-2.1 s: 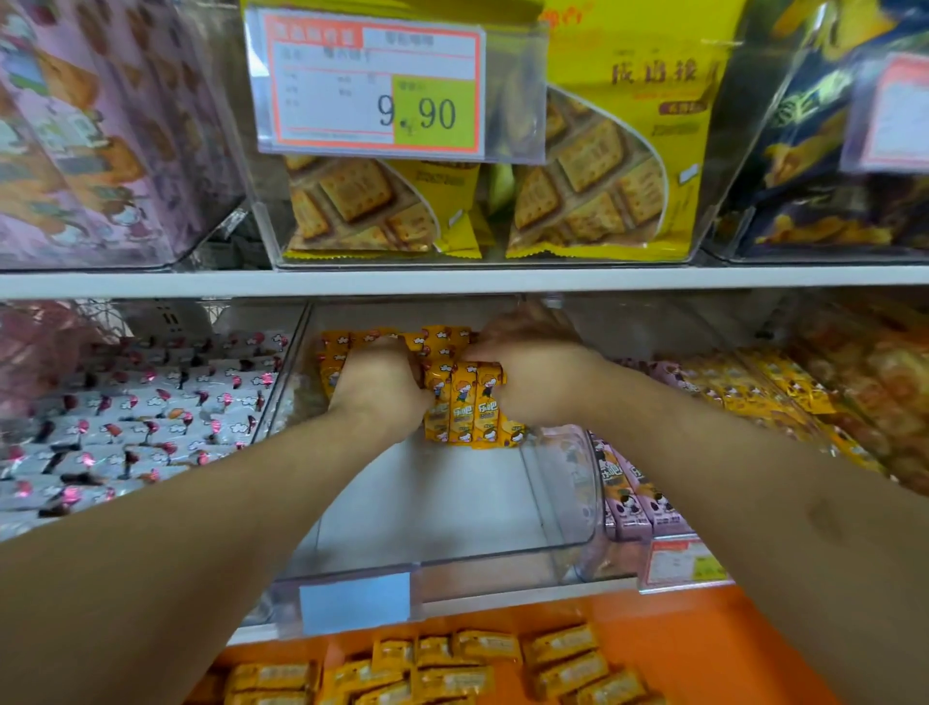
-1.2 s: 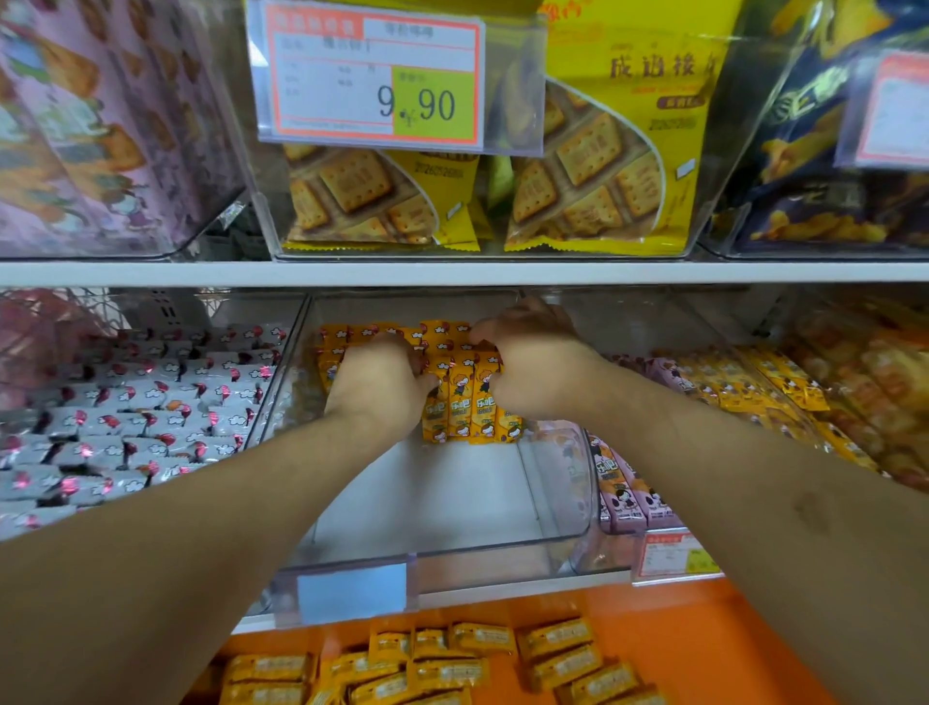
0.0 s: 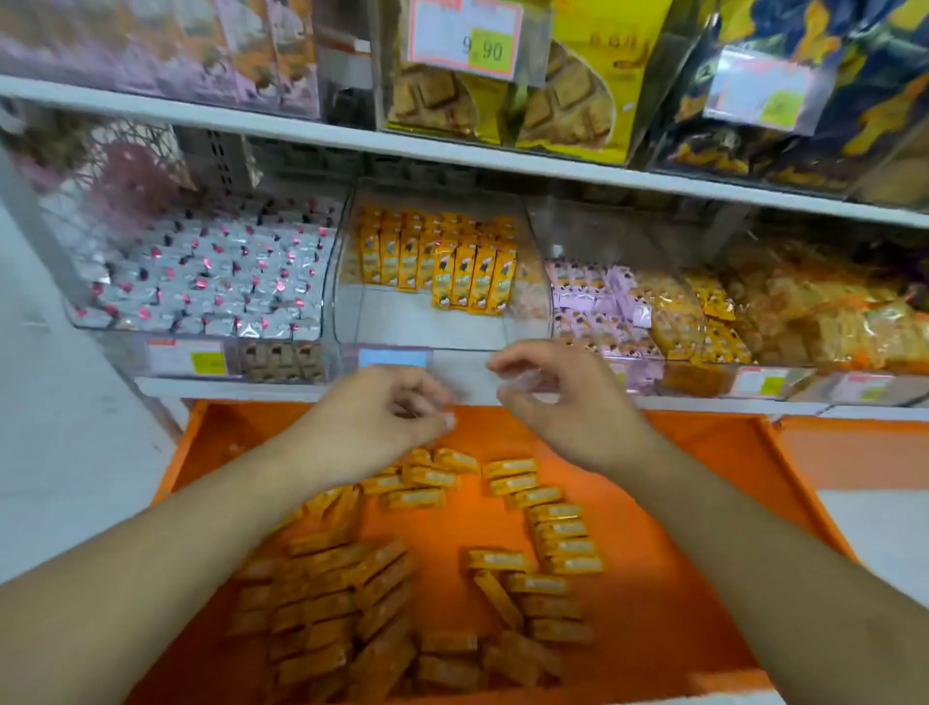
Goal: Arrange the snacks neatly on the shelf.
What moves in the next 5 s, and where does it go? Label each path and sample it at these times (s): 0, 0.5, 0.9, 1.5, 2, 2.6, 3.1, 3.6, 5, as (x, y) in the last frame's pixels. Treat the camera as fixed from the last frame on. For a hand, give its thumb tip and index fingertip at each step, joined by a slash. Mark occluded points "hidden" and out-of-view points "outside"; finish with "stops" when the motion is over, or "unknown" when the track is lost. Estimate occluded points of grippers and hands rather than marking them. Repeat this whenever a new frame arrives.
orange snack packet: hidden hidden hidden (431, 473) (416, 446) (411, 420) (396, 433) (440, 425) (407, 263)
orange snack packet: (498, 560) (485, 557) (477, 560) (448, 488) (459, 453) (437, 395) (426, 403) (437, 383) (430, 260)
left hand: (453, 425)/(447, 411) (373, 566)/(375, 546) (380, 558)/(379, 554) (421, 474)/(416, 444) (401, 441)/(405, 431) (408, 406)/(409, 399) (393, 401)/(400, 399) (408, 415)/(420, 400) (407, 249)/(404, 221)
right hand: (502, 394)/(489, 373) (489, 580)/(488, 547) (480, 583)/(498, 546) (441, 484)/(431, 475) (470, 435)/(428, 442) (455, 441)/(434, 386) (451, 460)/(441, 380) (471, 405)/(473, 355) (426, 247)/(427, 223)

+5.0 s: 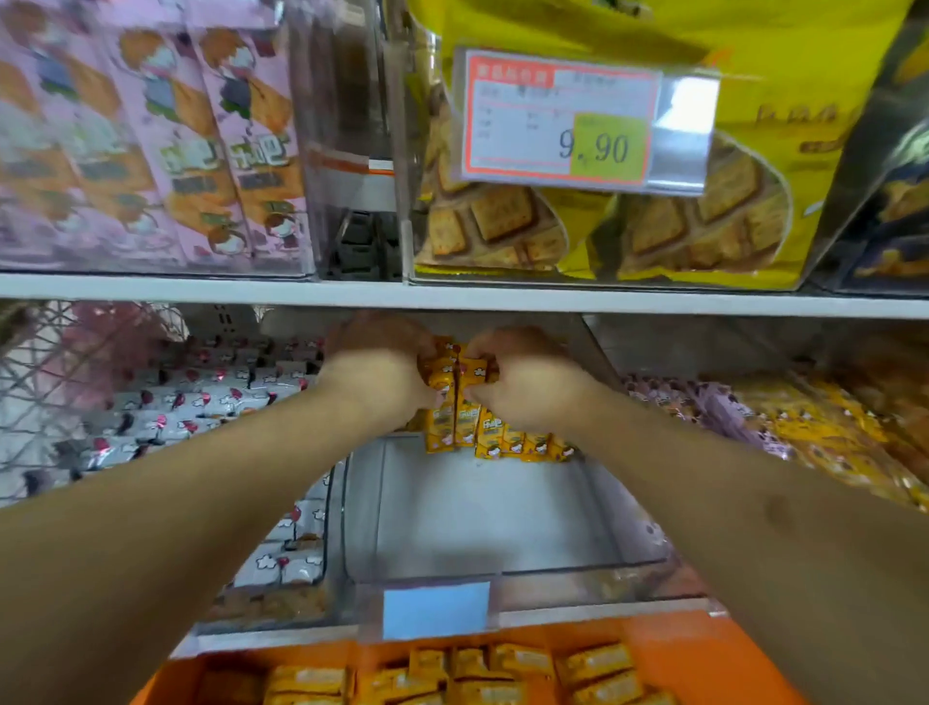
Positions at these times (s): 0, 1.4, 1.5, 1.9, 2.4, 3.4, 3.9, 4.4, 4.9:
orange snack packet: (440, 407) (437, 413) (437, 418) (434, 426) stops
orange snack packet: (469, 401) (466, 414) (461, 432) stops
left hand: (440, 398)/(434, 360) (424, 400)/(423, 354) (437, 411)/(432, 366) outside outside outside outside outside outside/(433, 698)
right hand: (465, 390)/(463, 357) (489, 407)/(500, 365) (500, 422)/(509, 378) outside/(631, 691) outside outside outside outside/(531, 643) outside/(546, 635)

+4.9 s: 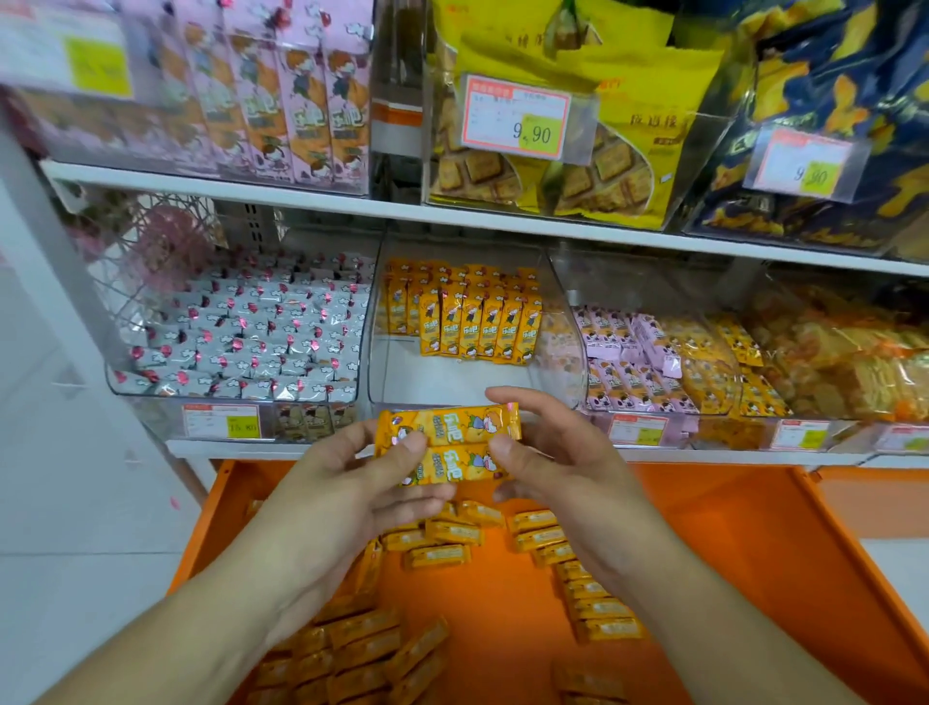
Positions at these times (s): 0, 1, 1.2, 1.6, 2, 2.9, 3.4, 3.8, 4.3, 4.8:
orange snack packet: (447, 464) (399, 283) (397, 283) (402, 282) (400, 302) (401, 309) (384, 325) stops
orange snack packet: (449, 426) (427, 298) (418, 289) (420, 294) (418, 308) (417, 315) (399, 318) (407, 321) stops
left hand: (421, 440)/(428, 433) (417, 286)/(393, 279) (403, 288)/(399, 277) (404, 267)/(401, 252) (401, 292)/(396, 278) (390, 296)/(399, 288) (389, 296)/(403, 279) (388, 292)/(399, 279) (386, 293)/(402, 277) (398, 287)/(401, 266)
right hand: (494, 443)/(490, 398) (432, 301)/(432, 266) (422, 296)/(417, 268) (422, 290)/(421, 269) (423, 302)/(418, 280) (431, 315)/(428, 274) (464, 345)/(474, 278) (470, 350)/(484, 283) (454, 343)/(474, 275) (445, 347)/(482, 275)

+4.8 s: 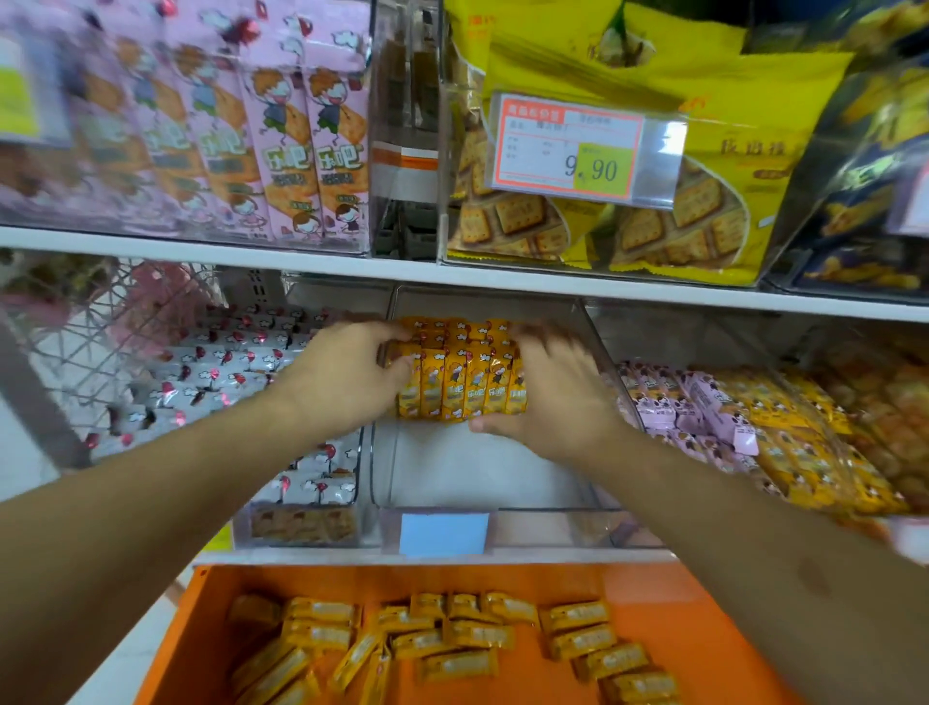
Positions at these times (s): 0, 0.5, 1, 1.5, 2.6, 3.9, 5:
orange snack packet: hidden hidden (375, 686) (375, 689) (466, 649) (522, 669) (526, 393)
orange snack packet: hidden hidden hidden outside (537, 632) outside (575, 398)
left hand: (410, 353)/(415, 326) outside outside outside/(360, 696) outside/(424, 653) outside/(525, 669) (538, 408)/(523, 403)
right hand: (467, 423)/(510, 333) outside outside outside (530, 687)/(515, 619) (571, 653)/(561, 613) (578, 380)/(569, 355)

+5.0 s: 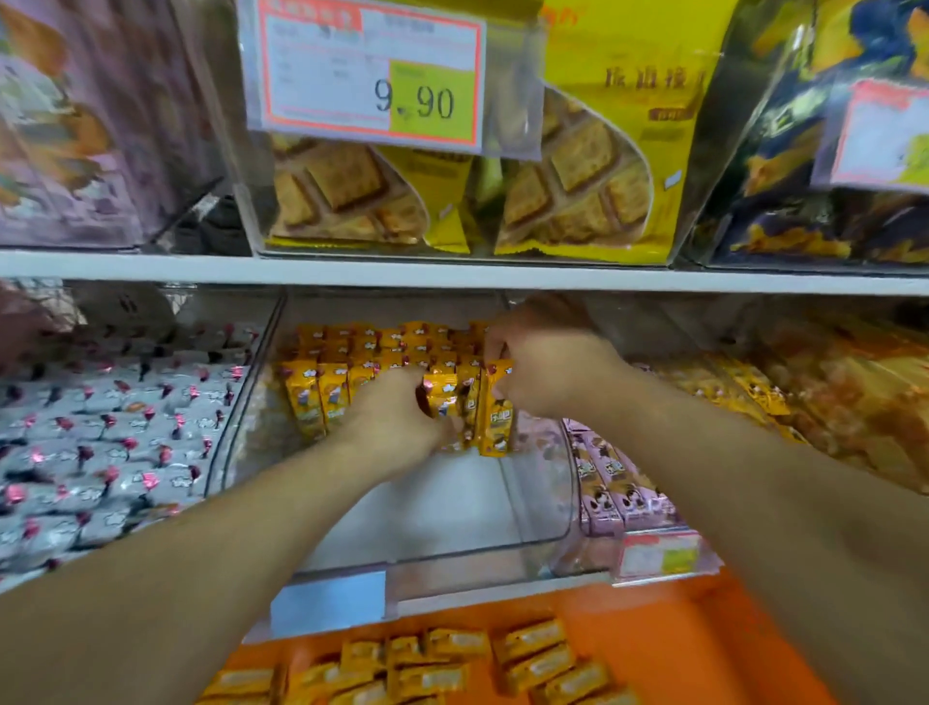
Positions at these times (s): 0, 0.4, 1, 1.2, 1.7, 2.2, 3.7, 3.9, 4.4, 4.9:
orange snack packet: (443, 407) (462, 417) (461, 418) (462, 425) (464, 418) (469, 422) (464, 411) stops
left hand: (458, 423)/(440, 419) (471, 421)/(446, 401) (467, 420)/(445, 386) (474, 420)/(445, 360) (504, 431)/(482, 331) (506, 449)/(478, 339) (468, 438)/(447, 342) (471, 438)/(446, 341) (476, 451)/(449, 352) outside
right hand: (500, 387)/(488, 358) (503, 389)/(496, 362) (499, 397)/(495, 354) (504, 391)/(498, 351) (523, 465)/(538, 347) (524, 467)/(537, 349) (528, 470)/(537, 352) (525, 469)/(539, 350) (531, 476)/(556, 346) outside

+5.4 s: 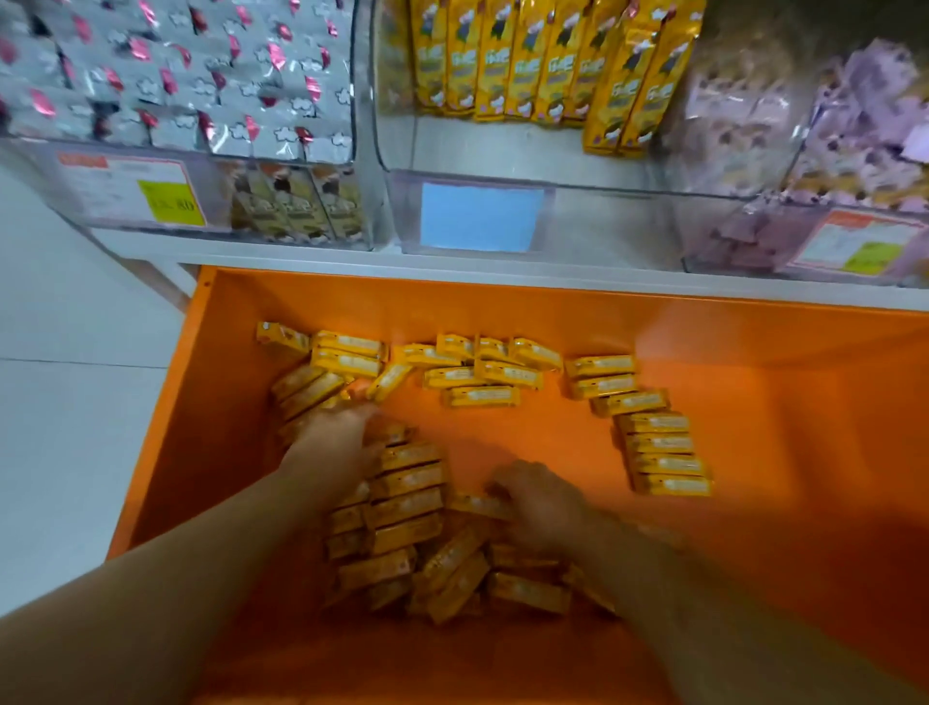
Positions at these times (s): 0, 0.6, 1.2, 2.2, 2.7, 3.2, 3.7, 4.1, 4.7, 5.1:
orange snack packet: (389, 435) (399, 436) (429, 391) (458, 265) (508, 357) (586, 245) outside (568, 52) (566, 69) (567, 65)
orange snack packet: (479, 506) (492, 494) (543, 362) (676, 232) (746, 467) (807, 213) outside (629, 14) (622, 28) (627, 23)
left hand: (384, 446)/(385, 415) (411, 452)/(407, 429) (467, 345)/(433, 349) (500, 136)/(465, 176) (529, 279)/(476, 265) (618, 198)/(573, 144) outside (573, 27)/outside (579, 40)/outside (585, 49)/outside
right hand: (484, 522)/(489, 492) (513, 504)/(513, 499) (572, 399)/(554, 359) (629, 375)/(592, 292) (664, 358)/(666, 371) (662, 215)/(678, 143) outside (629, 44)/outside (627, 52)/(628, 7) (600, 74)/outside

